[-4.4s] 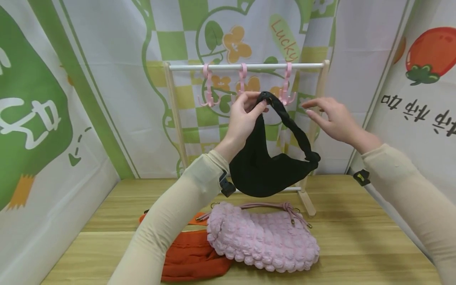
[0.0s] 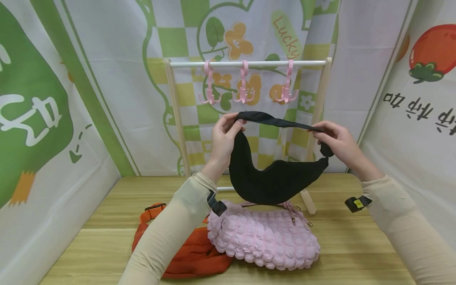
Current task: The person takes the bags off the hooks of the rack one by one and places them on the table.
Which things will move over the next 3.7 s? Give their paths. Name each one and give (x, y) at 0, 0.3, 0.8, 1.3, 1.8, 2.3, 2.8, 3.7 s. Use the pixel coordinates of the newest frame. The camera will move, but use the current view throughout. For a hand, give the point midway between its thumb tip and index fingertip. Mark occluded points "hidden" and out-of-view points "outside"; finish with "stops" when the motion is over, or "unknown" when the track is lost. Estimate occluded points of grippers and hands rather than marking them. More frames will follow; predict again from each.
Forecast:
black shoulder bag: (271, 179) (271, 179) (271, 178) (272, 180) (274, 182) (275, 182) (277, 179) (280, 176)
left hand: (235, 118) (235, 119) (232, 119) (233, 123) (235, 127) (233, 130) (232, 132) (232, 134)
right hand: (303, 132) (305, 130) (306, 131) (309, 135) (315, 139) (313, 145) (319, 142) (328, 140)

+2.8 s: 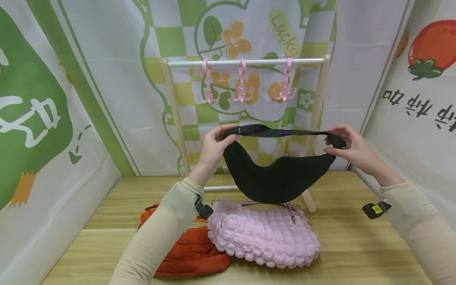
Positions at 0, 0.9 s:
right hand: (318, 141) (327, 138)

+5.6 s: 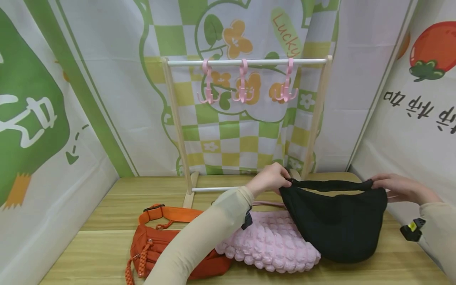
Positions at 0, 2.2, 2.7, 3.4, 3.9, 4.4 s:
black shoulder bag: (338, 222) (342, 234) stops
left hand: (284, 182) (283, 194) (281, 195) (280, 192) (285, 196) (285, 188)

